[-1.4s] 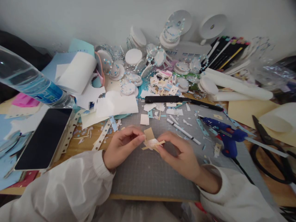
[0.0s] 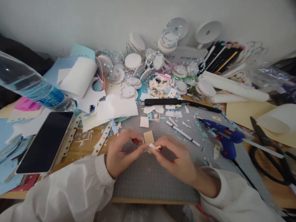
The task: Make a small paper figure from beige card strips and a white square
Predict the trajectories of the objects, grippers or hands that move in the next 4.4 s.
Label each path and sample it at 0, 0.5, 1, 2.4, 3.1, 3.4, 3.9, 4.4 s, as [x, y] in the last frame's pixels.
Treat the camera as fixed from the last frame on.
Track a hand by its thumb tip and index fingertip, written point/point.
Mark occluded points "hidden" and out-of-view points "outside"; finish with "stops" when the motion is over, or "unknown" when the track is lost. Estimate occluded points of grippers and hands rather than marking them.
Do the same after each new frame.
paper figure of beige strips and a white square: [152, 147] [152, 146] [153, 148] [154, 153] [156, 149] [155, 149] [154, 149] [152, 147]
left hand: [146, 145]/[143, 142] [144, 145]/[146, 141] [148, 146]/[149, 143] [152, 146]/[149, 149] [151, 147]/[154, 144] [151, 147]/[153, 144] [149, 145]/[152, 144] [148, 141]/[151, 140]
right hand: [154, 150]/[153, 151] [155, 148]/[154, 149] [156, 147]/[155, 144] [155, 149]/[156, 148] [158, 144]/[159, 144] [157, 145]/[159, 145] [157, 145]/[158, 145] [156, 148]/[158, 148]

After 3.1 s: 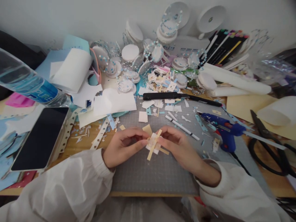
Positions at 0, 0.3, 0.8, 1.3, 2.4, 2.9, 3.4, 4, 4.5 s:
paper figure of beige strips and a white square: [154, 144] [153, 143] [152, 144] [150, 142] [150, 155] [150, 162] [148, 171] [150, 157] [151, 155]
left hand: [149, 142]/[152, 139] [149, 142]/[151, 139] [147, 140]/[150, 139] [146, 136]/[149, 135] [148, 146]/[147, 151] [150, 151]/[147, 156] [150, 160]/[145, 164] [149, 147]/[145, 154] [150, 150]/[149, 143]
right hand: [156, 139]/[157, 139] [156, 139]/[157, 139] [155, 140]/[156, 140] [154, 143]/[156, 142] [153, 146]/[155, 148] [152, 154]/[155, 156] [152, 162]/[154, 163] [152, 148]/[154, 152] [152, 144]/[153, 149]

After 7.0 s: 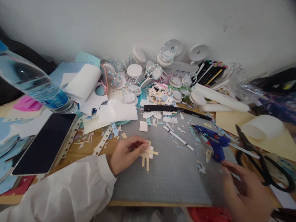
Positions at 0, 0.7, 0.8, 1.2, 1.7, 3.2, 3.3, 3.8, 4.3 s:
paper figure of beige strips and a white square: [148, 152] [146, 152] [146, 152] [146, 150] [146, 151] [148, 163] [148, 162] [148, 156] [148, 156]
blue hot glue gun: [215, 140] [234, 135] [228, 129] [184, 132] [186, 134] [185, 139] [189, 134] [170, 130] [207, 121]
left hand: [149, 146]/[148, 145] [148, 144]/[148, 144] [148, 144]/[148, 144] [148, 143]/[148, 143] [147, 144]/[148, 140] [150, 155]/[151, 156] [150, 154]/[151, 154] [150, 148]/[149, 148] [150, 149]/[150, 147]

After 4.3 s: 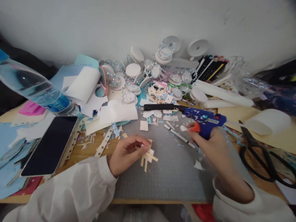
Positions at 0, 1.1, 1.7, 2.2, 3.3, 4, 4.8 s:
paper figure of beige strips and a white square: [148, 155] [151, 155] [149, 158] [148, 161] [152, 158] [155, 157] [156, 164]
blue hot glue gun: [205, 119] [187, 141] [191, 141] [189, 145] [190, 143] [190, 144] [190, 149]
left hand: [150, 149]/[150, 147] [149, 150]/[153, 147] [149, 152]/[154, 150] [149, 153]/[153, 150] [149, 151]/[154, 149] [149, 154]/[152, 150] [152, 159]/[155, 156]
right hand: [186, 130]/[189, 129] [178, 146]/[181, 143] [179, 145]/[183, 143] [177, 147]/[182, 144] [177, 145]/[181, 144] [177, 146]/[182, 144] [178, 150]/[184, 147]

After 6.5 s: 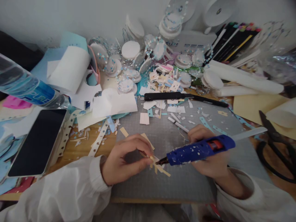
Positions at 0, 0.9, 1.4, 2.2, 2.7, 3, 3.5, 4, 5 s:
paper figure of beige strips and a white square: [158, 165] [154, 157] [151, 176] [147, 143] [151, 150] [152, 149] stops
blue hot glue gun: [201, 150] [264, 137] [259, 140] [248, 149] stops
left hand: [153, 160]/[155, 158] [148, 156]/[148, 153] [141, 173]/[146, 173] [141, 144]/[139, 141] [145, 148]/[144, 140] [144, 146]/[145, 140] [141, 145]/[141, 132] [132, 135]/[134, 138] [140, 147]/[141, 141]
right hand: [187, 148]/[193, 148] [238, 143]/[249, 148] unknown

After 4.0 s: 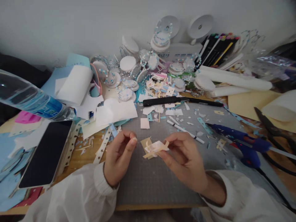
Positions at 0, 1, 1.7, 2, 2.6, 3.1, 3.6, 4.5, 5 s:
paper figure of beige strips and a white square: [155, 149] [153, 149] [152, 149] [151, 149] [150, 151] [147, 151] [149, 144] [146, 142] [141, 139]
left hand: [134, 138]/[136, 142] [142, 149]/[143, 143] [142, 147]/[146, 144] [144, 148]/[145, 147] [145, 146]/[148, 145] [145, 146]/[145, 150] [139, 141]/[146, 144] [136, 136]/[142, 145] [138, 138]/[134, 148]
right hand: [161, 153]/[167, 142] [159, 154]/[163, 144] [157, 152]/[160, 142] [156, 154]/[158, 143] [155, 154]/[156, 143] [153, 155]/[155, 139] [155, 140]/[158, 138] [153, 141]/[157, 144] [157, 138]/[160, 136]

